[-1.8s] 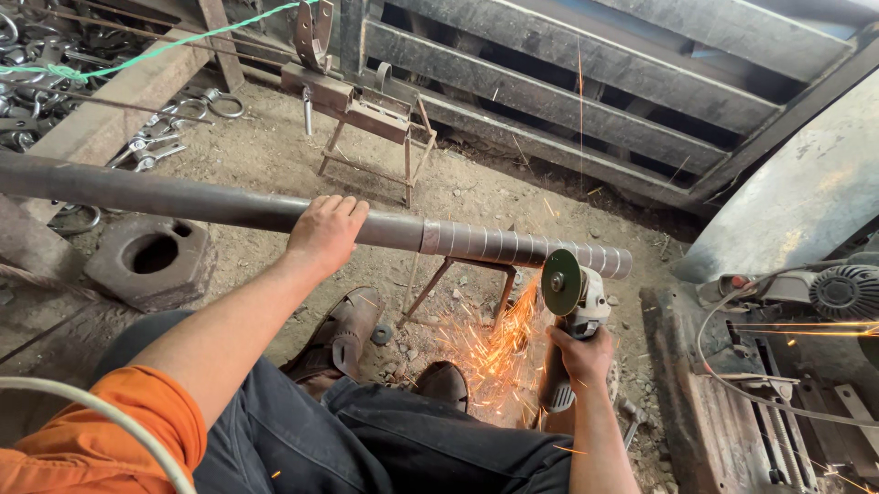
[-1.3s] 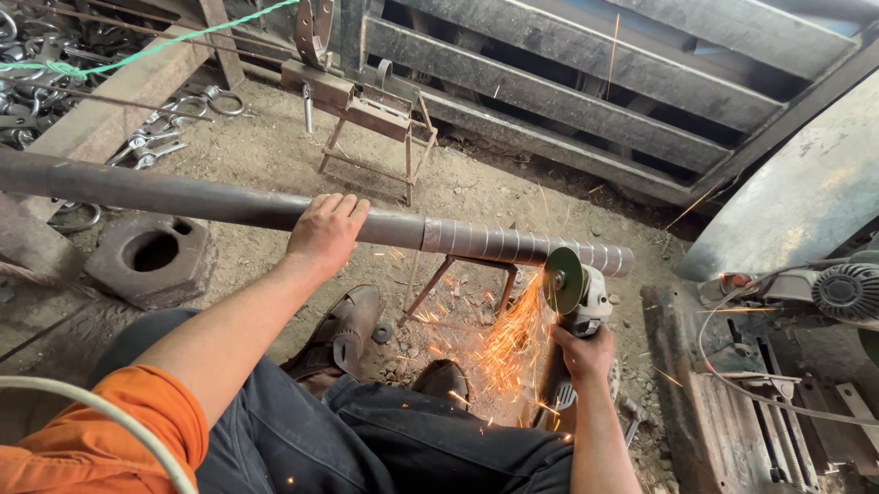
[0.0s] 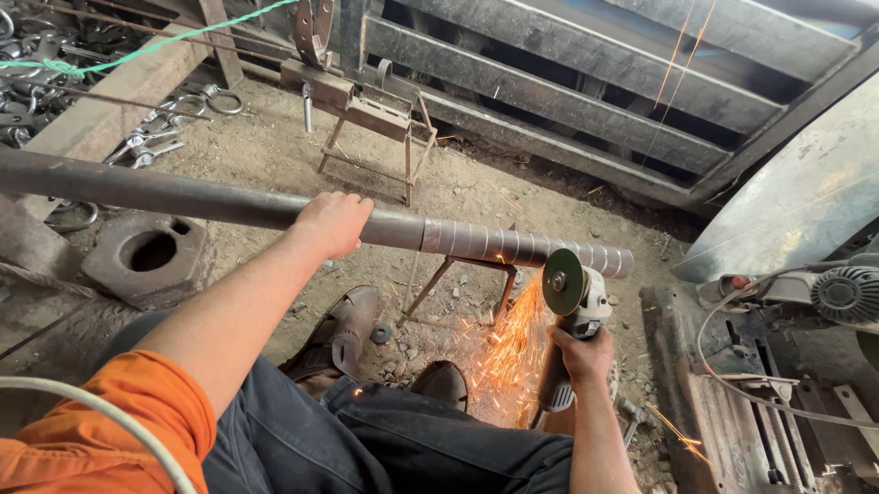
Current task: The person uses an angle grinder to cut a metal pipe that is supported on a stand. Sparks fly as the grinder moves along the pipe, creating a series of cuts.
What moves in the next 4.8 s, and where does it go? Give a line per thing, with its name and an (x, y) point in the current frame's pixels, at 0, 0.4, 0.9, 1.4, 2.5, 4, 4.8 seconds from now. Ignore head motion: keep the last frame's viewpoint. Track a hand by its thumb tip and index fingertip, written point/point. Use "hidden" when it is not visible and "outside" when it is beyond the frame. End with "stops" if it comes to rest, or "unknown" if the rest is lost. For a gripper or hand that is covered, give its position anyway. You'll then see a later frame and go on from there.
left hand: (357, 247)/(360, 211) (359, 246)/(363, 207) (360, 244)/(363, 205) (358, 242)/(363, 205) (353, 222)/(362, 200) stops

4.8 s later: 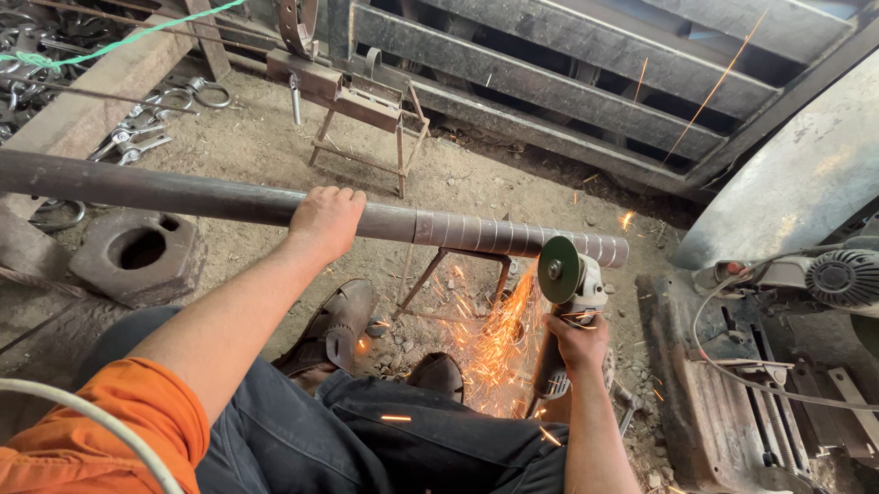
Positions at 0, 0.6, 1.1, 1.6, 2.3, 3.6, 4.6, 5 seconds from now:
left hand: (344, 219)/(353, 204) (346, 217)/(354, 199) (342, 217)/(354, 193) (346, 216)/(355, 194) (346, 215)/(355, 193) (354, 240)/(357, 198) (348, 222)/(357, 194) (346, 216)/(356, 192)

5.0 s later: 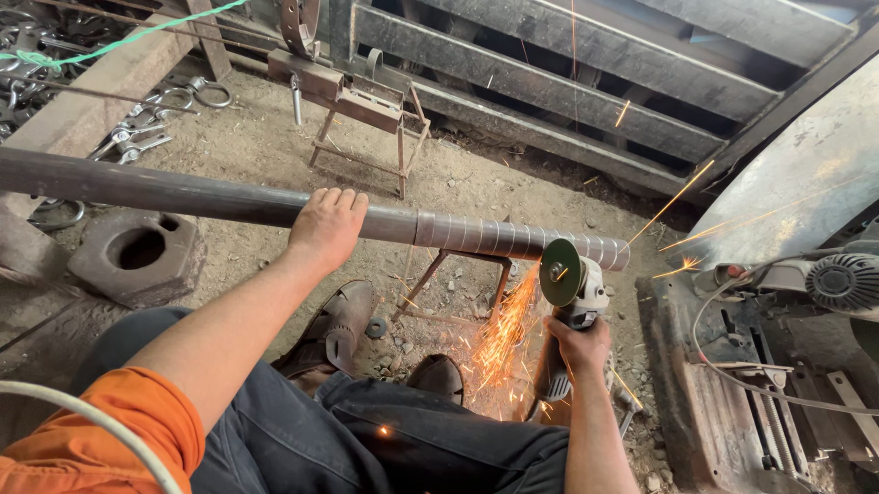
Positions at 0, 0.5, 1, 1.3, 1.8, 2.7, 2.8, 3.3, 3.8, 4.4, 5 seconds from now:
left hand: (347, 217)/(358, 193) (348, 217)/(358, 193) (346, 216)/(356, 193) (348, 218)/(356, 193) (348, 218)/(357, 193) (355, 239)/(363, 199) (355, 240)/(363, 199) (353, 234)/(364, 195) (349, 219)/(361, 194) stops

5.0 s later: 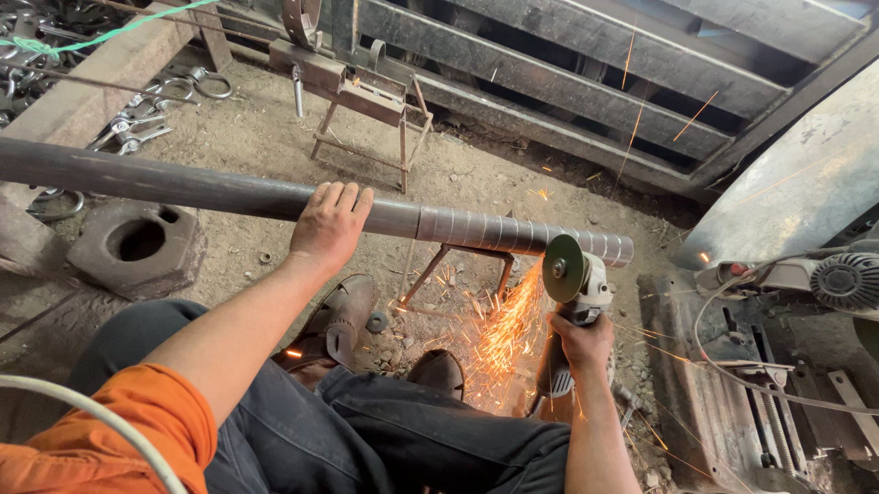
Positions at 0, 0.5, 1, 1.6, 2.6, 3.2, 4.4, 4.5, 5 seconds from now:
left hand: (351, 214)/(365, 189) (357, 236)/(361, 200) (359, 236)/(363, 195) (349, 216)/(363, 191) (351, 213)/(364, 190) (347, 212)/(363, 188) (357, 215)/(363, 199) stops

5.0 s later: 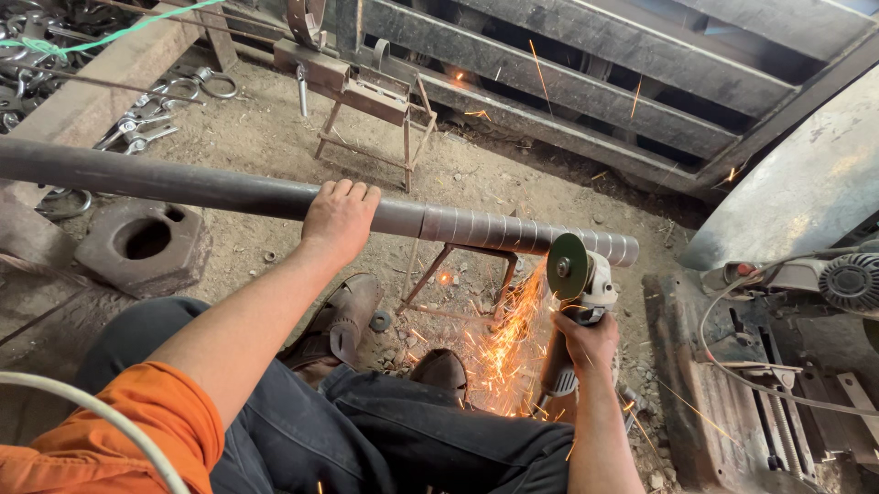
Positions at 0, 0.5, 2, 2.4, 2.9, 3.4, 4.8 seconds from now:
left hand: (358, 210)/(368, 190) (359, 209)/(369, 187) (364, 227)/(369, 194) (366, 232)/(370, 192) (362, 221)/(371, 188) (359, 211)/(371, 187) (366, 235)/(367, 201)

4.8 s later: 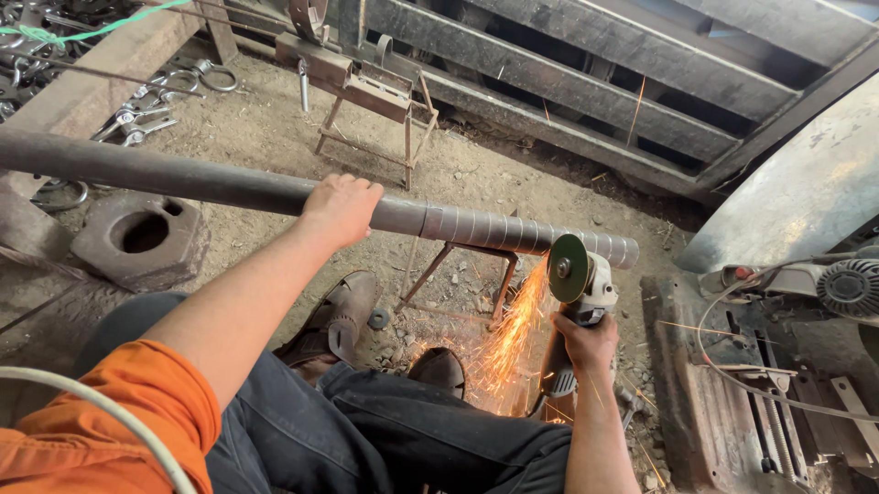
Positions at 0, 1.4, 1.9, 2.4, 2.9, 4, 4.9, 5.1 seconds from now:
angle grinder with green disc: (581, 305) (581, 304) (580, 303) (580, 304) (578, 303) (582, 304) (602, 309) (607, 319)
left hand: (368, 232)/(369, 197) (360, 213)/(371, 185) (363, 215)/(371, 184) (367, 230)/(368, 192) (367, 231)/(370, 189) (365, 215)/(373, 182) (362, 216)/(375, 185) (354, 229)/(367, 180)
right hand: (555, 315)/(577, 309) (556, 313)/(580, 307) (556, 313)/(578, 305) (554, 315)/(575, 307) (554, 312)/(579, 307) (556, 313)/(582, 307) (579, 310)/(598, 300) (584, 315)/(603, 308)

